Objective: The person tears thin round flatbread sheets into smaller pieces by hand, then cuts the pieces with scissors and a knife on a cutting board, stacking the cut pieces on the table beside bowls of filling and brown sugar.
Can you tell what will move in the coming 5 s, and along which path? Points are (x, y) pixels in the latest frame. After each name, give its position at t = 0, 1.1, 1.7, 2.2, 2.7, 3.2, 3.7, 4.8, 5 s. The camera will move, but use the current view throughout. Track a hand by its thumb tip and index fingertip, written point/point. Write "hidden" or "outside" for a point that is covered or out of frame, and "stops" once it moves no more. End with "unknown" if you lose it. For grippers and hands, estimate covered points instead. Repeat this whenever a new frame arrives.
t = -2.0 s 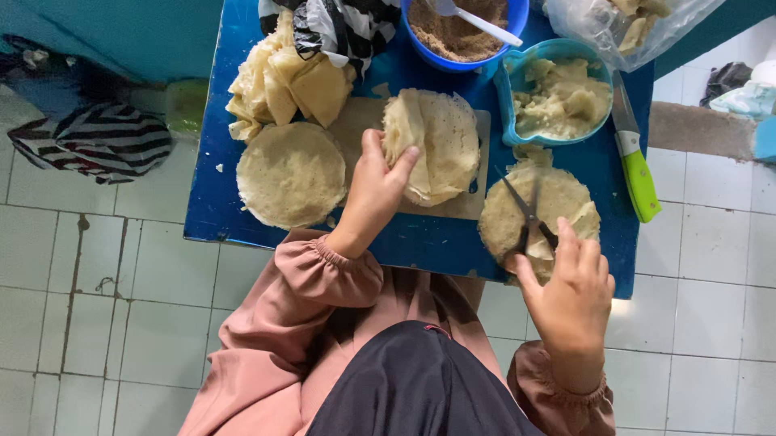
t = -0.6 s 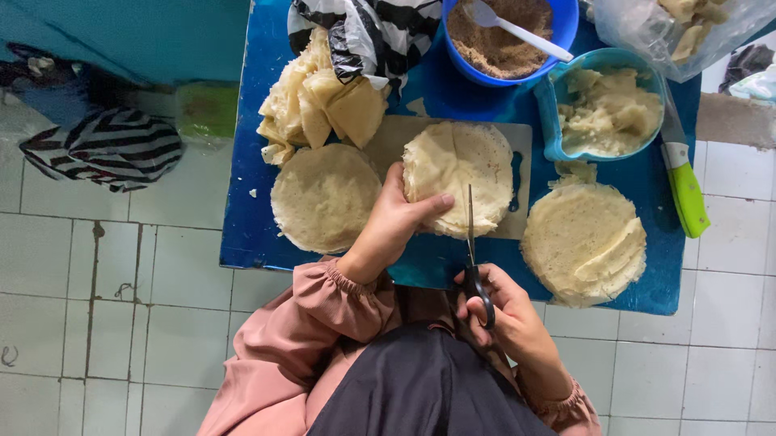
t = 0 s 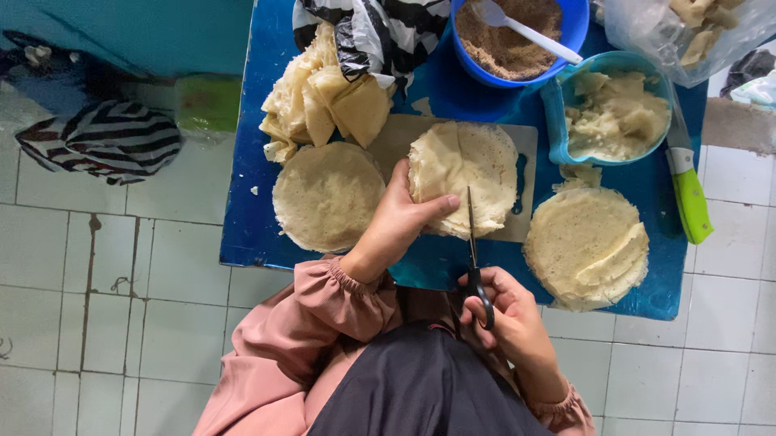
black-handled scissors: (473, 263) (468, 249) (466, 247) (467, 242) (467, 233) (468, 230) (472, 217) (473, 225) (478, 221)
stack of thin flatbread sheets: (463, 178) (464, 175) (460, 171) (459, 172) (462, 170) (456, 165) (453, 158) (455, 175) (458, 180)
left hand: (455, 198)/(437, 159) (455, 163)/(447, 148) (451, 163)/(447, 143) (452, 164)/(457, 146) (456, 165)/(440, 133) (457, 145)/(460, 132) (460, 145)/(460, 126) (452, 147)/(459, 141) (459, 157)/(466, 150)
right hand: (468, 298)/(464, 281) (464, 278)/(459, 265) (462, 277)/(455, 263) (466, 273)/(454, 260) (461, 261)/(458, 247) (460, 260)/(458, 245) (461, 248)/(464, 233) (465, 264)/(492, 248) (469, 259)/(496, 240)

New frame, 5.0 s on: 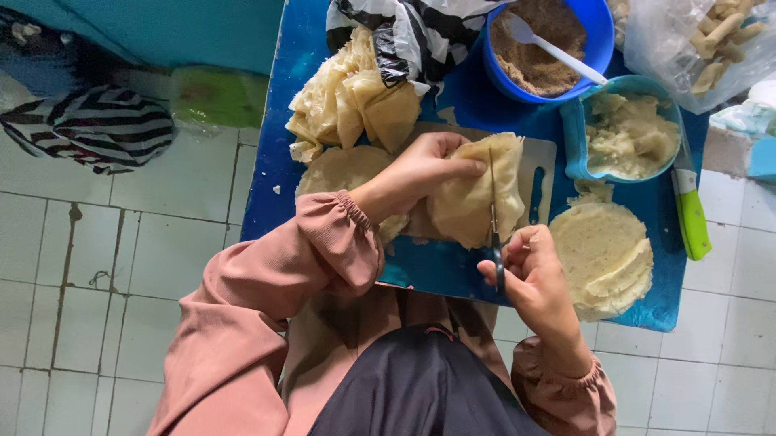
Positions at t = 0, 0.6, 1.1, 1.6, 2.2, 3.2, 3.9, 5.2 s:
black-handled scissors: (495, 230) (495, 223) (494, 211) (498, 201) (551, 212) (463, 299) (439, 277) (424, 271)
half-round stack of flatbread: hidden hidden hidden hidden (483, 237) (446, 216) (423, 223) (414, 239)
left hand: (481, 167)/(485, 160) (480, 147)/(485, 154) (481, 154)/(490, 157) (484, 158)/(483, 166) (486, 193)/(500, 179) (449, 225)/(455, 216) (418, 224)/(406, 211) (406, 245)/(393, 241)
right hand: (484, 267)/(511, 249) (486, 259)/(515, 241) (486, 249)/(511, 234) (490, 237)/(518, 229) (503, 229)/(547, 185) (473, 353)/(445, 306) (430, 315)/(434, 297) (412, 310)/(421, 296)

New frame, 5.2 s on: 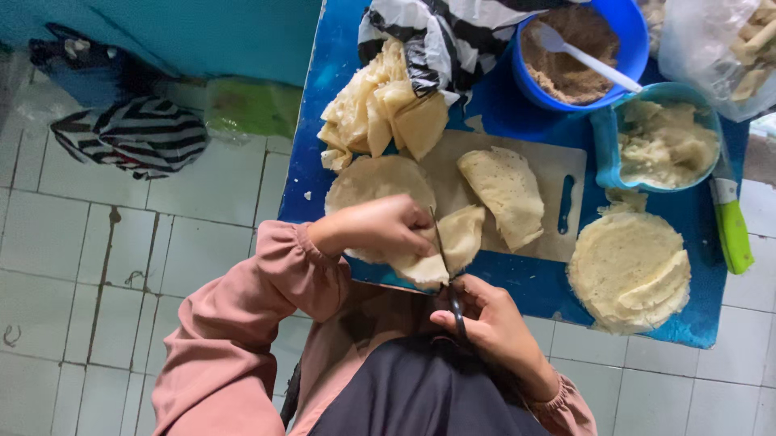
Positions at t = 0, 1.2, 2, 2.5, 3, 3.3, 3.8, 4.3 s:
black-handled scissors: (449, 279) (559, 287) (557, 287) (560, 286) (496, 312) (484, 316) (458, 289) (452, 276)
stack of thin flatbread sheets: (503, 194) (503, 194) (503, 194) (508, 207) (488, 214) (476, 219) (463, 226) (453, 230)
half-round stack of flatbread: (439, 246) (470, 248) (411, 20) stops
left hand: (432, 252)/(418, 247) (469, 271)/(471, 231) (479, 76)/(485, 48) (491, 185)/(497, 161) (467, 200)/(456, 175) (462, 203)/(448, 182) (452, 221)/(439, 211) (443, 227)/(430, 223)
right hand: (437, 317)/(446, 303) (533, 325)/(538, 301) (530, 324)/(534, 297) (530, 324)/(535, 298) (500, 358)/(480, 332) (488, 362)/(469, 335) (451, 316)/(440, 304) (436, 307)/(439, 299)

